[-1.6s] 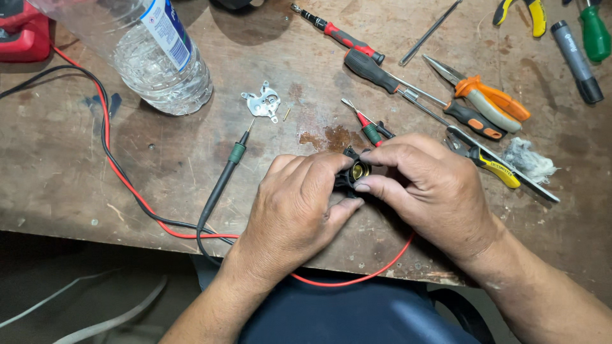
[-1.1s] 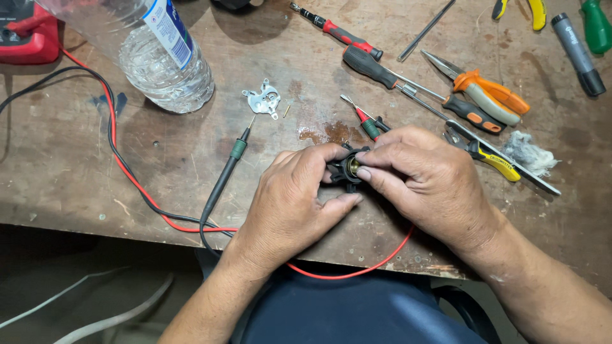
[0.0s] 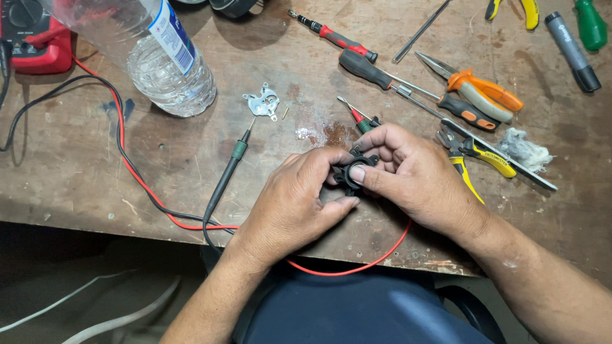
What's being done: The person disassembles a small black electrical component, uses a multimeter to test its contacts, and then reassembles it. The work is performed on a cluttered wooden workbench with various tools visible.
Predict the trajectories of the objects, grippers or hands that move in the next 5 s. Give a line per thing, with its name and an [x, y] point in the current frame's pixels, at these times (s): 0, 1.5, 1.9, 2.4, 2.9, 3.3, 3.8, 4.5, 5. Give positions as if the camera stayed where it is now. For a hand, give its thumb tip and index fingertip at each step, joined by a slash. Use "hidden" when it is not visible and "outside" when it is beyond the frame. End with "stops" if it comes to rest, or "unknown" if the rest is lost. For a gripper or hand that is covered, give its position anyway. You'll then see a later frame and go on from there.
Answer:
left hand: [352, 204]/[347, 158] [349, 205]/[347, 160] [341, 167]/[345, 161] [333, 166]/[342, 156] [335, 170]/[335, 161] [336, 173]/[334, 163] [333, 173]/[336, 164] [330, 166]/[343, 152] [320, 173]/[339, 153]
right hand: [354, 174]/[356, 154] [366, 179]/[354, 169] [366, 177]/[350, 162] [369, 156]/[349, 153] [365, 159]/[351, 166] [366, 160]/[354, 160] [375, 154]/[359, 164] [371, 168]/[360, 168] [353, 177]/[348, 171]

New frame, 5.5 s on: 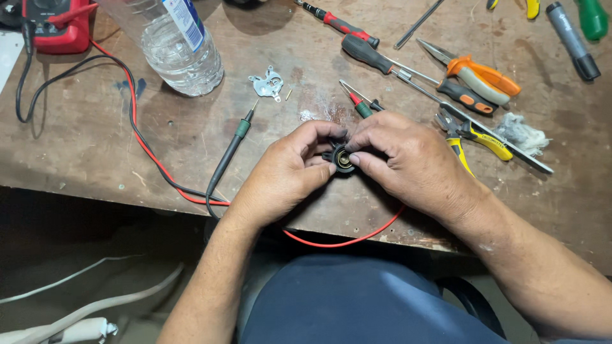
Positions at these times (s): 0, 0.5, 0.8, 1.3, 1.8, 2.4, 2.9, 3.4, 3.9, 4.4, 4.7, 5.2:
small black flathead screwdriver: [374, 105] [374, 105] [374, 105] [374, 105] [374, 105] [379, 107] [422, 117] [392, 192] [367, 188] stops
left hand: [334, 170]/[345, 131] [323, 169]/[344, 137] [321, 170]/[343, 139] [332, 173]/[334, 133] [336, 178]/[332, 136] [335, 177]/[330, 140] [332, 177]/[327, 140] [335, 175]/[327, 140] stops
right hand: [354, 158]/[350, 150] [353, 164]/[347, 151] [351, 165]/[343, 149] [348, 165]/[340, 138] [396, 134]/[396, 121] [404, 137]/[405, 114] [440, 124]/[441, 110] [393, 219]/[403, 191] [372, 216]/[373, 195] [370, 217]/[371, 198] [364, 214]/[366, 191] [362, 214]/[361, 196]

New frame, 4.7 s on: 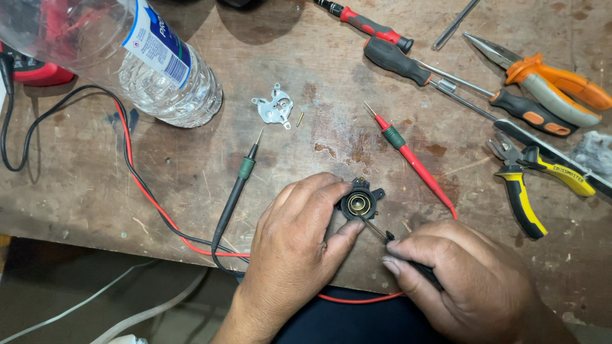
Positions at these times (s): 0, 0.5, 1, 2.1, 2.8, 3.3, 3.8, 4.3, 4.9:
small black flathead screwdriver: [390, 239] [390, 240] [393, 240] [391, 239] [389, 245] [415, 240] [416, 242] [529, 223] [386, 187]
left hand: [360, 224]/[347, 186] [359, 225]/[348, 187] [360, 224]/[349, 190] [345, 211]/[347, 196] [344, 209]/[344, 196] [342, 212]/[341, 199] [342, 211]/[342, 198] stops
right hand: [391, 270]/[394, 244] [389, 271]/[388, 249] [397, 269]/[392, 250] [394, 268]/[390, 249] [389, 270]/[387, 253] [418, 268]/[415, 246] [425, 267]/[422, 247] [507, 223]/[507, 217] [389, 200]/[386, 186]

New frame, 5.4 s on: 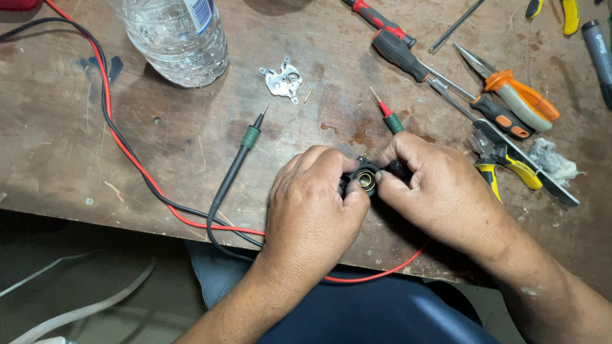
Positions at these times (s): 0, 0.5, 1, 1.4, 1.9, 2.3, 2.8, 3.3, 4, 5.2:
small black flathead screwdriver: [391, 167] [395, 171] [394, 173] [394, 176] [394, 176] [394, 177] [388, 179] [388, 178] [387, 178] [430, 221]
right hand: [386, 179]/[387, 172] [380, 181]/[385, 177] [381, 183]/[387, 179] [387, 193]/[386, 179] [388, 195]/[385, 182] [387, 191]/[385, 181] [379, 192]/[380, 179] [381, 192]/[380, 175] [379, 195]/[382, 176] [418, 245]/[429, 203]

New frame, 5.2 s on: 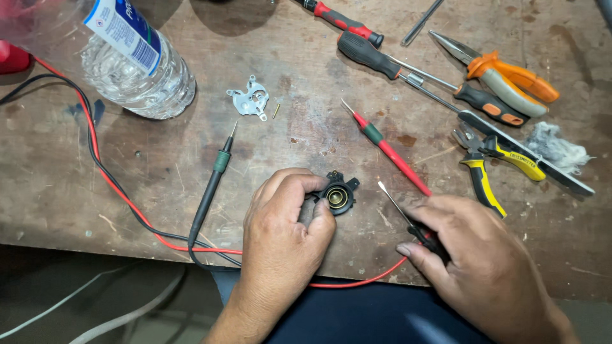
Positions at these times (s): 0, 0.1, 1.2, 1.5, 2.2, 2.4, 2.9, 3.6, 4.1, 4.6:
small black flathead screwdriver: [413, 226] [424, 232] [350, 218] [352, 218] [350, 217] [351, 216] [400, 206] [353, 178] [355, 178] [357, 168]
red multimeter probe with green grip: [381, 143] [406, 163] [421, 144] stops
left hand: [321, 206]/[323, 189] [321, 206]/[321, 190] [322, 206]/[323, 187] [323, 204]/[325, 186] [323, 203]/[324, 187] [322, 205]/[324, 187] [323, 206]/[320, 187] [322, 205]/[319, 184] [319, 204]/[316, 184] [327, 193]/[321, 176]
right hand: [403, 251]/[410, 208] [415, 247]/[426, 220] [375, 246]/[359, 227] [376, 243]/[358, 225] [371, 241]/[354, 223] [373, 244]/[356, 223] [401, 224]/[390, 190] [361, 192]/[354, 189] [352, 191]/[354, 188] [351, 178]/[351, 167]

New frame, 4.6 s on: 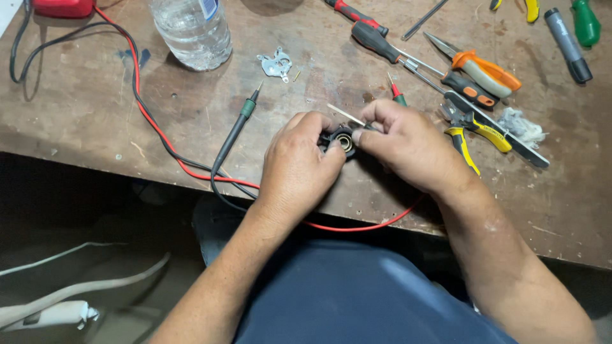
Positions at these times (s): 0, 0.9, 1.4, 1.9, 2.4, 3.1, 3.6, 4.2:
black round connector with brass rings: [341, 140] [360, 127] [357, 131] [361, 136] [363, 140] [359, 141] [342, 146] [344, 146]
small black flathead screwdriver: [363, 124] [387, 100] stops
left hand: [337, 145]/[332, 131] [347, 117]/[356, 132] [342, 124]/[351, 141] [348, 131]/[354, 141] [353, 140]/[357, 147] [349, 141]/[355, 143] [336, 148]/[326, 137] [343, 169]/[338, 146]
right hand: [357, 132]/[358, 126] [367, 141]/[358, 115] [361, 142]/[355, 115] [366, 144]/[361, 116] [370, 145]/[359, 119] [371, 147]/[355, 126] [350, 148]/[347, 132] [432, 142]/[431, 115]

